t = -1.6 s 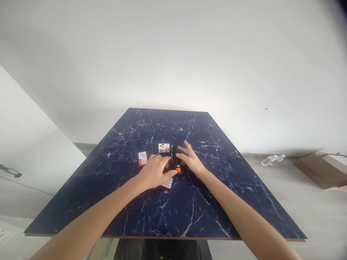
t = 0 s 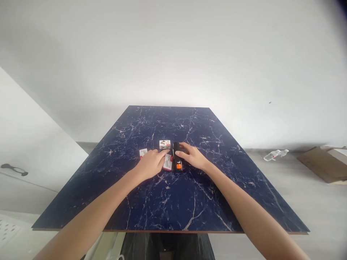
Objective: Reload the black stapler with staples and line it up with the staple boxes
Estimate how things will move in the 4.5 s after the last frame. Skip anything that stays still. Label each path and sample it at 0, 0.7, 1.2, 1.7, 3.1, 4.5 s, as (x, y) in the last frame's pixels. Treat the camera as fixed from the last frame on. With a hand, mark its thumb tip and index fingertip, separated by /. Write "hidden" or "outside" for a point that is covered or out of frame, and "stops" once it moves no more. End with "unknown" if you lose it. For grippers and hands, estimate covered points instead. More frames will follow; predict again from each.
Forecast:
red and white staple box: (168, 162) (171, 169) stops
red and white staple box: (143, 153) (148, 157) (169, 161) stops
small white box with stapler picture: (165, 144) (165, 144) (165, 144) (165, 144) (164, 149) (169, 151)
left hand: (165, 156)/(170, 151) (157, 166)/(159, 148) (170, 174)/(173, 150) (169, 170)/(171, 146) (164, 155)/(168, 146) (170, 175)/(171, 146)

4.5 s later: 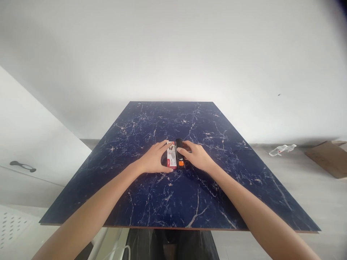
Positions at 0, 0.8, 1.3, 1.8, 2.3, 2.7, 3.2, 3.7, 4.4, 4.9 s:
black stapler with orange button: (180, 154) (180, 154) (180, 154) (187, 150) (240, 140) (239, 141) stops
red and white staple box: (172, 168) (172, 168) (172, 168) (185, 164) (240, 150) (235, 150) (229, 150) stops
red and white staple box: (171, 159) (171, 159) (171, 159) (180, 155) (235, 144) (233, 145) (229, 145) stops
small white box with stapler picture: (171, 147) (171, 146) (171, 146) (177, 143) (225, 134) (221, 137) stops
left hand: (173, 171)/(173, 142) (153, 143)/(150, 136) (163, 157)/(160, 132) (180, 167)/(178, 139) (234, 157)/(226, 132) (189, 145)/(186, 139) (167, 155)/(168, 143) (166, 156)/(169, 144) unknown
right hand: (180, 148)/(178, 145) (197, 140)/(201, 133) (198, 141)/(199, 136) (195, 155)/(187, 151) (247, 145)/(236, 144) (226, 140)/(221, 131) (168, 157)/(167, 143) (167, 163)/(168, 144) (168, 162)/(168, 145) unknown

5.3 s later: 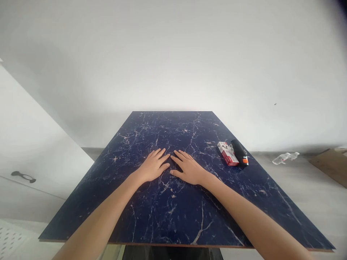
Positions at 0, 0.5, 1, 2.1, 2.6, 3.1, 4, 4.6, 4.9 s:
black stapler with orange button: (240, 153) (240, 153) (227, 148) (138, 143) (146, 143) (149, 143) (139, 142) stops
red and white staple box: (231, 161) (226, 162) (222, 162) hidden (125, 151) (125, 151) hidden hidden hidden
red and white staple box: (230, 156) (230, 156) (221, 157) hidden hidden hidden hidden (128, 147) (134, 138)
small white box with stapler picture: (223, 147) (219, 147) (215, 148) (134, 139) stops
left hand: (169, 165)/(171, 154) (158, 149)/(161, 153) (160, 151)/(163, 154) (132, 142)/(134, 143) (141, 148)/(146, 140) (142, 144)/(150, 141) (139, 146)/(136, 139) (126, 153)/(128, 149) (133, 144)/(132, 140)
right hand: (172, 173)/(171, 155) (201, 145)/(203, 135) (223, 149)/(229, 143) (146, 131)/(141, 138) (155, 134)/(155, 130) (154, 133)/(153, 134) (152, 134)/(151, 136) (152, 135)/(149, 137) (152, 139)/(152, 135)

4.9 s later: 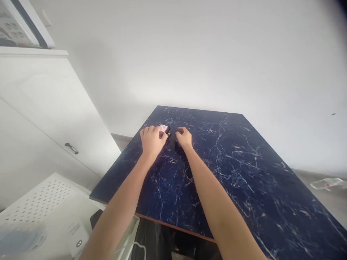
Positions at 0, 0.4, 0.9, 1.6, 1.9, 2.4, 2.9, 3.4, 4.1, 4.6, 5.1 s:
red and white staple box: (163, 129) (172, 141) stops
left hand: (163, 133)/(161, 130) (173, 142)/(171, 138) (156, 146)/(160, 142) (168, 135)/(165, 130) (172, 145)/(172, 147) (177, 146)/(176, 140) (173, 144)/(174, 139) (184, 145)/(184, 138) (202, 171)/(205, 163) (202, 172)/(205, 163) (178, 138)/(178, 134)
right hand: (177, 132)/(177, 129) (181, 139)/(181, 134) (179, 142)/(178, 137) (193, 146)/(191, 147) (220, 156)/(217, 156) (212, 162)/(207, 163) (209, 166)/(202, 165) (209, 165)/(202, 164) (207, 166)/(201, 160) stops

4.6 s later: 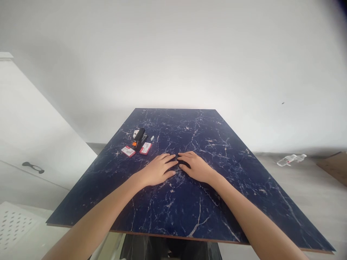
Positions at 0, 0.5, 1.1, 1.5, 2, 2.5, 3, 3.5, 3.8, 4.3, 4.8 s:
black stapler with orange button: (139, 139) (139, 139) (151, 142) (158, 144) (179, 155) (176, 155) (171, 150) (178, 153) (180, 151) (181, 151) (177, 153)
red and white staple box: (128, 151) (128, 151) (139, 154) (144, 156) (148, 159) (151, 162) (155, 165) hidden hidden hidden hidden
red and white staple box: (145, 148) (145, 148) (154, 153) (159, 156) (172, 171) stops
small white box with stapler picture: (136, 134) (136, 134) (147, 138) (157, 142) (175, 148) (171, 145) stops
silver strip of staples: (152, 138) (152, 138) (152, 138) (167, 144) (175, 151) (186, 161) (186, 157) (187, 153) (186, 153) (185, 154) (191, 152)
left hand: (175, 172)/(179, 162) (149, 141)/(149, 137) unknown
right hand: (181, 164)/(175, 159) (180, 165)/(175, 160) (180, 165)/(175, 160) (181, 162)/(176, 155) (184, 159)/(182, 151) (195, 157)/(198, 157) (188, 157)/(189, 158) (188, 155)/(187, 154) (183, 160)/(178, 158) (187, 156)/(184, 153) (191, 154)/(189, 153)

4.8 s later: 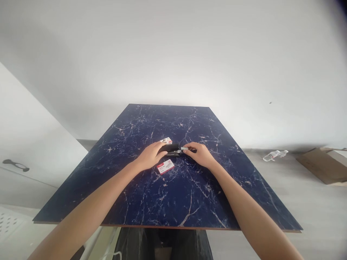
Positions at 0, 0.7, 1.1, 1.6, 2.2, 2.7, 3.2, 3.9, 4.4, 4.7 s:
red and white staple box: (165, 167) (165, 167) (165, 167) (165, 167) (165, 167) (165, 167) (174, 177) (169, 165) (160, 165) (161, 164)
left hand: (166, 151)/(168, 145) (167, 152)/(168, 145) (167, 152)/(168, 145) (169, 152)/(171, 144) (162, 161)/(158, 157) (165, 167)/(166, 161) (159, 169)/(166, 150) (162, 169)/(171, 152) (153, 170)/(162, 150) (161, 174)/(168, 158)
right hand: (185, 150)/(183, 149) (185, 152)/(181, 151) (189, 154)/(187, 151) (174, 169)/(172, 169) (178, 157)/(179, 158) (182, 157)/(179, 158) (168, 185)/(179, 175) (173, 177)/(177, 170) (162, 172)/(160, 164) (163, 169)/(161, 164)

